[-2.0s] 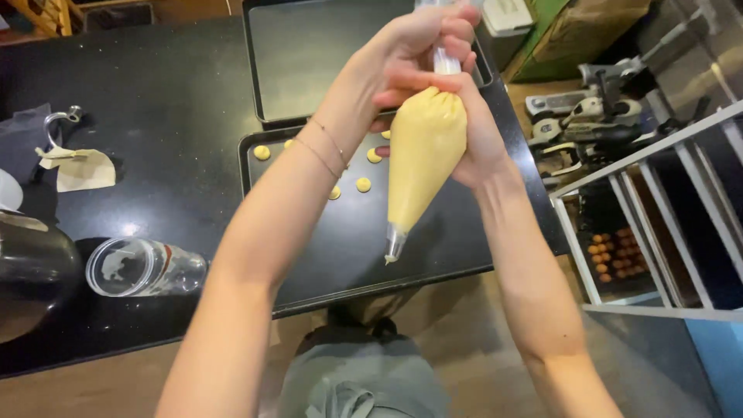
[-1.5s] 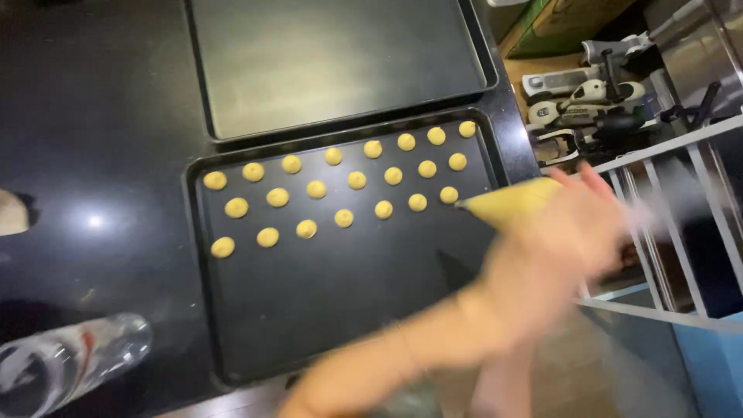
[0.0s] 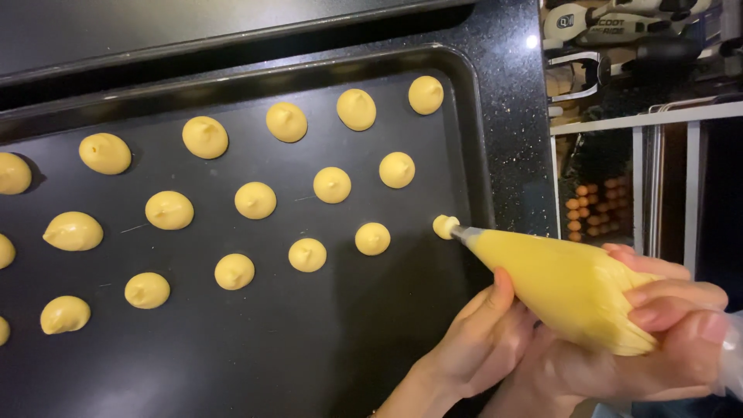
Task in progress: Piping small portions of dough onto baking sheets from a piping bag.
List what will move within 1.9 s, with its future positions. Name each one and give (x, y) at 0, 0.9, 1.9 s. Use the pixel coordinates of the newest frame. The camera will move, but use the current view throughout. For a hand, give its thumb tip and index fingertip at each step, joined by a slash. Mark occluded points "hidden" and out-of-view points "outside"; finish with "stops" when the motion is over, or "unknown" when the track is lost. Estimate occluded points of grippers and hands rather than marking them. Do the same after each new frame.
piping bag of yellow dough: (575, 290) (592, 274) (593, 365)
left hand: (497, 272)/(556, 269) (516, 288)/(561, 260) outside/(531, 319)
right hand: (711, 337)/(622, 325) outside/(678, 298) (716, 345)/(697, 357)

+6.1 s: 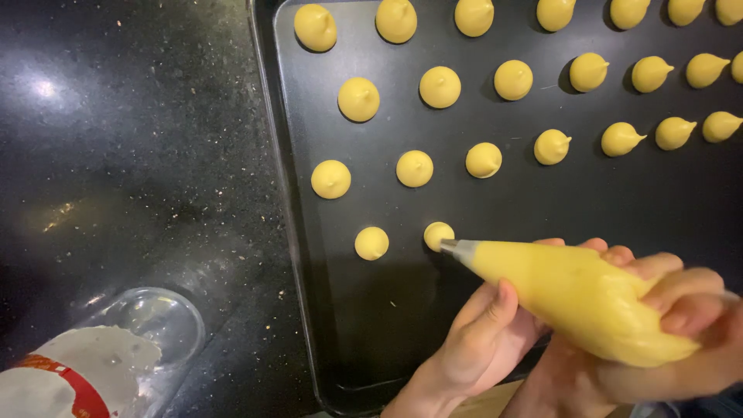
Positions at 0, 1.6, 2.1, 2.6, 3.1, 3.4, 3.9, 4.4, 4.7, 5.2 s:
piping bag of yellow dough: (575, 296) (655, 287) (652, 288) (647, 269) (736, 278) (700, 264) (719, 274) (717, 258) (708, 252) outside
left hand: (506, 283)/(565, 247) (594, 266)/(652, 252) (608, 275)/(659, 248) (623, 286)/(638, 234) (688, 282)/(695, 251) (649, 249)/(690, 241) (678, 265)/(707, 243) (690, 263)/(698, 222) (703, 275)/(695, 233) outside

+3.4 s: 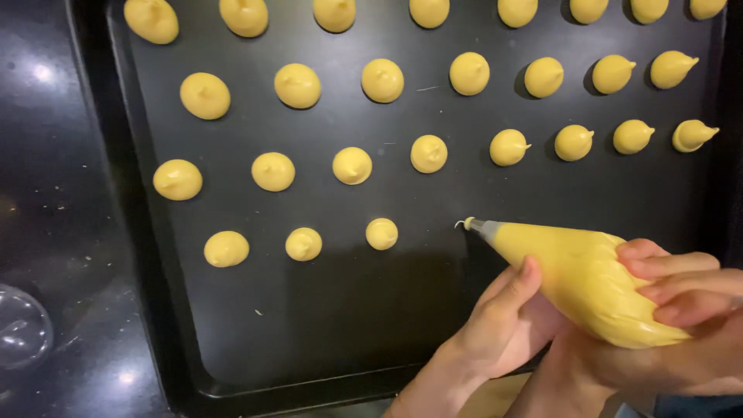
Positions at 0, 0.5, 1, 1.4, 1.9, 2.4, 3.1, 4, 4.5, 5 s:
piping bag of yellow dough: (586, 279) (603, 291) (600, 273) (596, 266) (676, 279) (647, 280) (671, 269) (712, 267) (708, 274) (722, 274)
left hand: (528, 261)/(582, 254) (543, 280)/(597, 257) (545, 278)/(586, 233) (564, 292)/(589, 245) (619, 273)/(652, 257) (603, 255)/(654, 250) (625, 266)/(652, 229) (670, 236)/(722, 239) (655, 243)/(706, 245) (679, 249)/(710, 233)
right hand: (717, 316)/(676, 316) (720, 300)/(673, 325) outside/(687, 313) outside/(679, 313) unknown

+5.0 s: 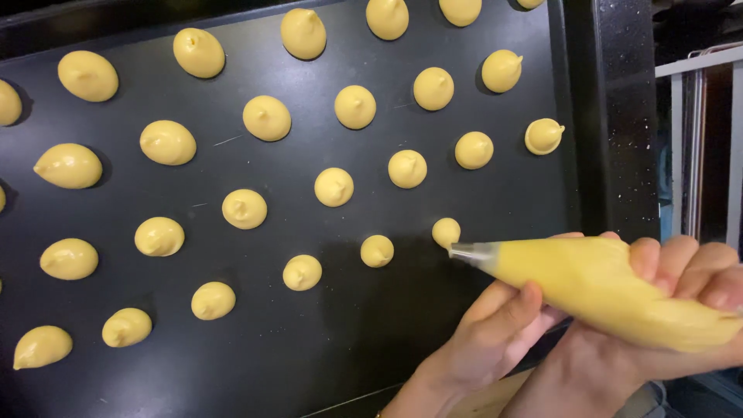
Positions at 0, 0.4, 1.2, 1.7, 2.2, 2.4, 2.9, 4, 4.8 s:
piping bag of yellow dough: (598, 288) (587, 280) (636, 279) (638, 278) (640, 266) (679, 285) (532, 413) outside outside
left hand: (524, 281)/(577, 246) (543, 287)/(576, 245) (577, 251)/(628, 249) (585, 256)/(630, 251) (606, 267)/(628, 241) (650, 291)/(667, 265) outside/(471, 386) outside outside
right hand: outside/(687, 313) outside/(665, 318) (690, 273)/(709, 305) outside/(723, 319) outside/(725, 305) outside (639, 380)/(610, 354) outside outside

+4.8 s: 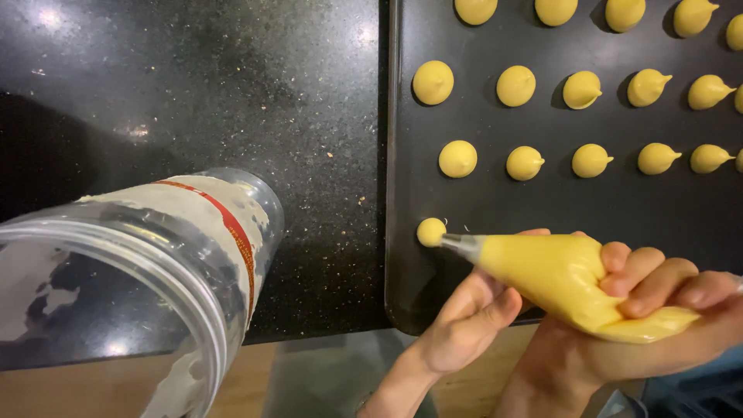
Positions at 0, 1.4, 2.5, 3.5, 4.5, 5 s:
piping bag of yellow dough: (560, 279) (620, 300) (707, 309) (677, 289) outside (717, 275)
left hand: (514, 296)/(541, 237) (572, 293)/(603, 283) (702, 344)/(694, 273) (645, 276)/(675, 266) outside (698, 266)/(722, 258)
right hand: (736, 303)/(663, 311) outside/(713, 337) outside outside outside outside

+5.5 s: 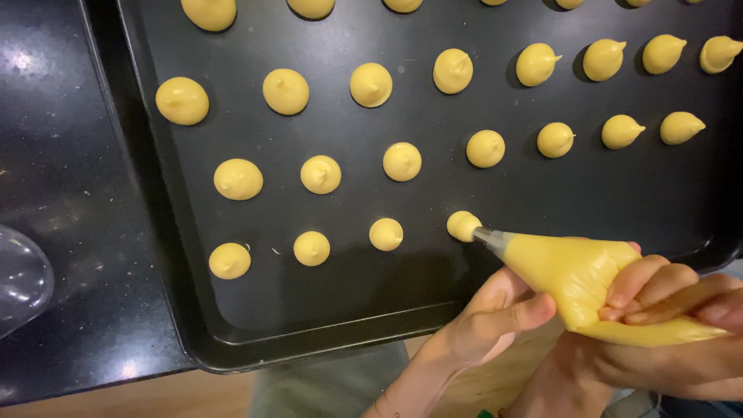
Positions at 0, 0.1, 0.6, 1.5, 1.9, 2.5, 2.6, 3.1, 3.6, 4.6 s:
piping bag of yellow dough: (575, 279) (571, 276) (583, 257) hidden outside outside outside (637, 254) (639, 264) (674, 251)
left hand: (544, 301)/(573, 263) (544, 305)/(574, 263) (555, 311)/(574, 235) unknown
right hand: (728, 321)/(683, 312) outside/(681, 310) outside/(684, 290) unknown

